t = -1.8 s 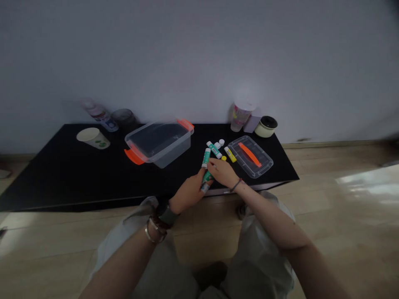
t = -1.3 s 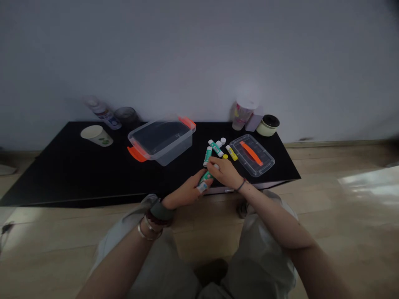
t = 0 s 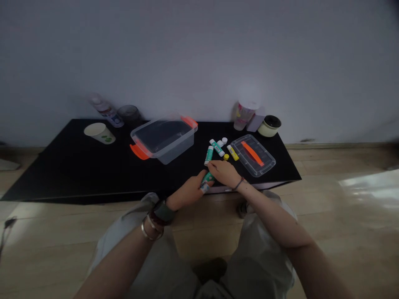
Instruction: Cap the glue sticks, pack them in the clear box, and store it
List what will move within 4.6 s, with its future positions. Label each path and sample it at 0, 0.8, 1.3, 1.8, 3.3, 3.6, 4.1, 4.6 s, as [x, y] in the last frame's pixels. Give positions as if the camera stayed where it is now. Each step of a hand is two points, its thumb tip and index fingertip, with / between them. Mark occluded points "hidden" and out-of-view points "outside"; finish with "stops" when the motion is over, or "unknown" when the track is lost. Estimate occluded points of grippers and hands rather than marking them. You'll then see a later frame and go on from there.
green and white glue stick: [208, 179] [165, 134] hidden hidden [161, 153] stops
green and white glue stick: [209, 155] [209, 155] [209, 155] [209, 155] [202, 156] [196, 164] [195, 167] [196, 168]
left hand: [215, 183]/[210, 182] [168, 143]/[171, 142] unknown
right hand: [208, 165]/[210, 173] [211, 158]/[215, 161] [209, 160]/[216, 162] [211, 161]/[217, 162] [203, 170]/[200, 166] [208, 165]/[204, 163] [219, 147]/[219, 142] [212, 144]/[212, 143]

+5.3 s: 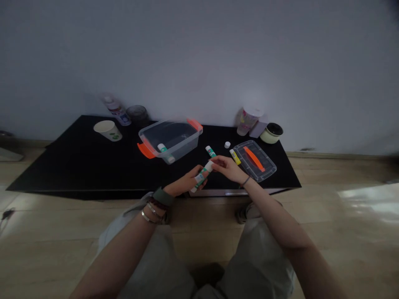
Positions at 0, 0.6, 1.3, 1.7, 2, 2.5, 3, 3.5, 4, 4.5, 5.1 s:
green and white glue stick: [202, 176] [208, 175] [209, 174] [209, 176] [207, 183] [205, 179] [205, 178] [196, 161] [169, 132] [173, 146] [177, 145]
white glue cap: [211, 164] [214, 170] hidden hidden hidden hidden hidden [200, 154] [169, 124] hidden hidden
left hand: [211, 171]/[206, 175] [214, 176]/[210, 178] [212, 178]/[209, 174] [212, 179]/[209, 175] [213, 181]/[214, 180] [210, 181]/[209, 180] [212, 180]/[209, 179] [198, 162]/[194, 156] [177, 136]/[169, 123] [175, 148]/[170, 138] [178, 142]/[178, 139]
right hand: [211, 166]/[209, 162] [212, 162]/[215, 169] [213, 161]/[210, 168] [212, 163]/[212, 167] [207, 170]/[209, 174] [205, 169]/[207, 173] [205, 168]/[208, 170] [210, 162]/[211, 156] [211, 169]/[212, 160] [211, 169]/[213, 163] [212, 169]/[215, 165]

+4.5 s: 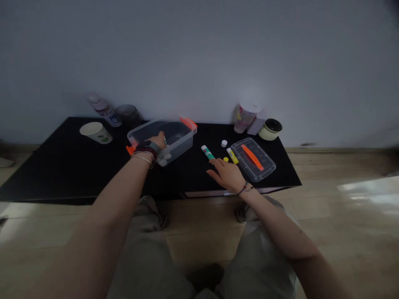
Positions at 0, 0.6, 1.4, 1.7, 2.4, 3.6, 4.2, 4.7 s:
green and white glue stick: [166, 147] [169, 146] [162, 154] stops
green and white glue stick: [208, 154] [208, 154] [207, 153] [205, 153] [195, 168] [196, 174] [207, 180] [207, 177]
white glue cap: [224, 143] [224, 143] [224, 143] [224, 143] [223, 144] [205, 162] hidden hidden
left hand: [168, 149]/[163, 139] [171, 142]/[171, 140] [193, 169]/[194, 165] [196, 162]/[195, 161] [198, 161]/[198, 165] [201, 165]/[205, 173] [212, 179]/[211, 185] [212, 182]/[209, 178]
right hand: [206, 171]/[209, 164] [208, 171]/[211, 166] [209, 163]/[206, 160] [203, 164]/[201, 157] [223, 147]/[223, 137] [204, 156]/[206, 159] [212, 165]/[219, 175] [211, 164]/[215, 176]

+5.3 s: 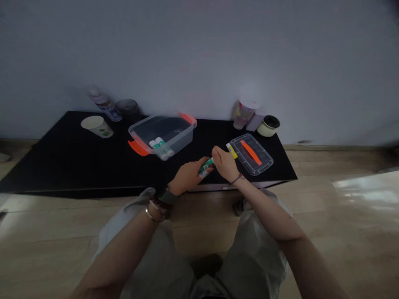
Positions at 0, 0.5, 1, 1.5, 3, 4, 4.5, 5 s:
green and white glue stick: [208, 165] [209, 166] [206, 160] [204, 161] [170, 145] stops
white glue cap: hidden [218, 160] [214, 154] [212, 154] hidden [167, 136] stops
yellow glue cap: [225, 154] [225, 154] [225, 154] [225, 154] [225, 154] [225, 154] [216, 156] [204, 154]
left hand: [213, 170]/[210, 167] [214, 170]/[214, 168] [211, 163]/[211, 166] [207, 166]/[205, 159] [167, 141]/[162, 134] [195, 161]/[196, 159] [200, 164]/[199, 160] [205, 159]/[204, 153]
right hand: [213, 151]/[214, 159] [210, 155]/[213, 161] [208, 154]/[209, 157] [206, 155]/[208, 156] [209, 164]/[208, 163] [226, 156]/[223, 149] [215, 158]/[216, 155] [206, 155]/[202, 158]

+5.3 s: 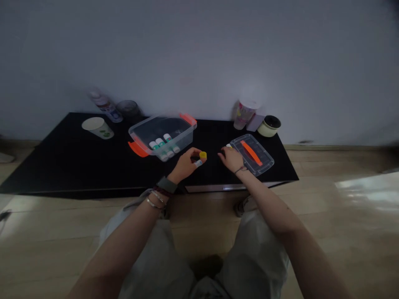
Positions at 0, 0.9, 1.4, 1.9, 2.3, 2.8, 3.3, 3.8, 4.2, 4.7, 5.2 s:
yellow glue stick: [229, 147] [207, 159] [209, 166] [207, 165] [207, 163] [208, 163] [207, 164] [203, 163] [207, 163] [206, 163] hidden
yellow glue cap: [203, 155] [197, 154] [203, 163] [200, 161] [200, 160] hidden hidden hidden [203, 156] [202, 157] hidden
left hand: [206, 159]/[202, 155] [197, 151]/[200, 152] [203, 160]/[206, 161] [201, 159]/[201, 165] [202, 159]/[202, 164] [202, 157]/[206, 158] [203, 158]/[208, 158] [201, 149]/[207, 155] [206, 152]/[210, 153] [209, 157]/[209, 153] unknown
right hand: [219, 154]/[220, 153] [207, 164]/[205, 159] [209, 167]/[211, 163] [208, 166]/[211, 163] [208, 165]/[211, 163] [209, 164]/[212, 165] [208, 164]/[211, 164] [199, 167]/[202, 170] [197, 168]/[205, 169] [193, 167]/[202, 169] [202, 161]/[204, 164]

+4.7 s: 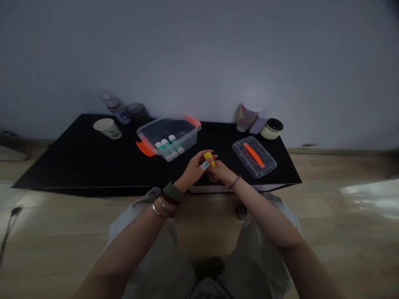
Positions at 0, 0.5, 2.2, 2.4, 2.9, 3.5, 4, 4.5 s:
yellow glue stick: [211, 161] hidden [226, 163] [226, 163] [226, 163] [226, 163] hidden hidden
yellow glue cap: [208, 155] hidden [225, 156] [225, 156] [225, 156] [225, 156] hidden hidden
clear box with orange latches: [169, 138] [169, 138] hidden [197, 152] [208, 154] [208, 154] [206, 157] [206, 157]
clear lid with orange handle: [254, 156] [254, 156] [254, 156] [253, 156] [254, 156] [241, 135] [207, 145] [206, 149]
right hand: [197, 166]/[206, 169] [206, 161]/[207, 164] [258, 153]/[260, 151] [259, 157]/[260, 154] [254, 159]/[259, 155] [244, 141]/[244, 136] [217, 150]/[215, 144] [214, 152]/[211, 146]

